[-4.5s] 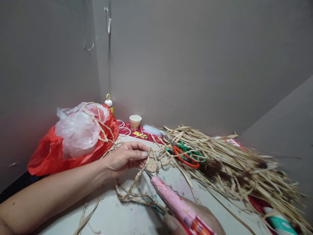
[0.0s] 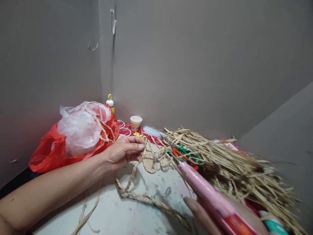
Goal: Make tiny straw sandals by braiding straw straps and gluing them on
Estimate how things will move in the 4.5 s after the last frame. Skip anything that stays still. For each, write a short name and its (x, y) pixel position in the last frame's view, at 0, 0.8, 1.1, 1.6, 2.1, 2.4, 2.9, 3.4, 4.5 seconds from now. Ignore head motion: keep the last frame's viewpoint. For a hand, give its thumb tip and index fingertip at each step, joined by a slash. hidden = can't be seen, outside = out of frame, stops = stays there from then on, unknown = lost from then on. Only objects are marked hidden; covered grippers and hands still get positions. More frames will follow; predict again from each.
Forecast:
braided straw strap: (131, 178) (141, 185) (148, 199) (153, 204) (151, 202) (151, 198) (150, 200) (153, 193) (159, 192)
left hand: (148, 148)/(144, 145) (156, 166)/(152, 162) (163, 183)/(159, 178) (168, 192)/(160, 184) (169, 190)/(160, 187) (170, 195)/(163, 187) (166, 198)/(162, 187) (165, 177)/(164, 191) (163, 176)/(169, 196)

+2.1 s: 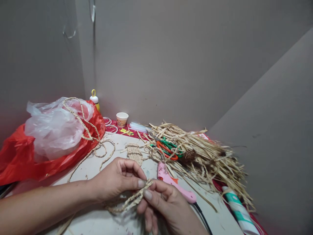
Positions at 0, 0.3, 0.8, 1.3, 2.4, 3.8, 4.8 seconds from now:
braided straw strap: (134, 198) (134, 194) (133, 196) (136, 189) (142, 187) (146, 187) (142, 197)
left hand: (150, 184)/(143, 181) (151, 189)/(146, 181) (148, 192)/(145, 182) (147, 172)/(147, 184) (145, 171)/(151, 189) (147, 185)/(143, 183) (143, 191)/(144, 198)
right hand: (143, 188)/(144, 199) (143, 185)/(145, 195) (151, 192)/(151, 177) (155, 187)/(155, 183) (161, 183)/(161, 179) (149, 186)/(152, 192) (158, 184)/(157, 182)

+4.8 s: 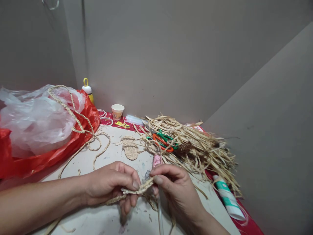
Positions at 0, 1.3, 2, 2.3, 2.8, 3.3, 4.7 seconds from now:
braided straw strap: (136, 191) (144, 184) (136, 183) (137, 181) (148, 199) outside (130, 193)
left hand: (137, 185)/(139, 191) (144, 192)/(141, 189) (137, 160)/(135, 170) (130, 146)/(119, 163) (143, 145)/(123, 167) (169, 225)/(163, 199) (137, 164)/(131, 163)
right hand: (153, 177)/(152, 175) (148, 186)/(147, 183) (152, 177)/(151, 178) (155, 173)/(155, 175) (159, 202)/(154, 194) outside (158, 172)/(150, 175)

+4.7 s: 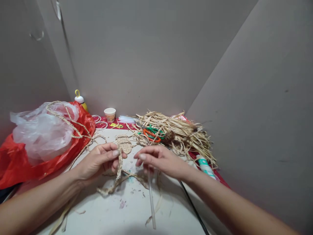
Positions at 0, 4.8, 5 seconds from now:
left hand: (121, 153)/(119, 154) (120, 159)/(120, 158) (118, 156)/(118, 154)

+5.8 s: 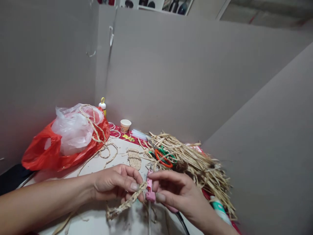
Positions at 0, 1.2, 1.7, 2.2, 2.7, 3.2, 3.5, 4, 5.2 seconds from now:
braided straw strap: (130, 202) (97, 195) (100, 181) (134, 171) (151, 163) (178, 163) (167, 158) (161, 158) (157, 156)
left hand: (139, 188)/(141, 186) (114, 170)/(120, 162) (109, 159)/(114, 154) (134, 177)/(131, 178) (163, 162)/(152, 161) (182, 143)/(179, 162) (177, 152)/(170, 160) (169, 149)/(165, 158) (164, 136)/(165, 140)
right hand: (155, 198)/(148, 180) (154, 167)/(135, 130) (116, 157)/(113, 150) (150, 151)/(149, 155) (207, 161)/(169, 126) (200, 144)/(184, 143) (190, 140)/(182, 144) (179, 133)/(177, 140) (198, 122)/(190, 128)

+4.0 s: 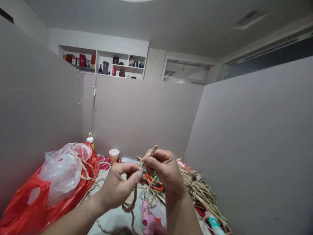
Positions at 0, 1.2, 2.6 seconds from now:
left hand: (143, 172)/(143, 180) (136, 163)/(140, 166) (134, 159)/(136, 161)
right hand: (144, 159)/(146, 164) (153, 149)/(152, 154) (149, 153)/(148, 158)

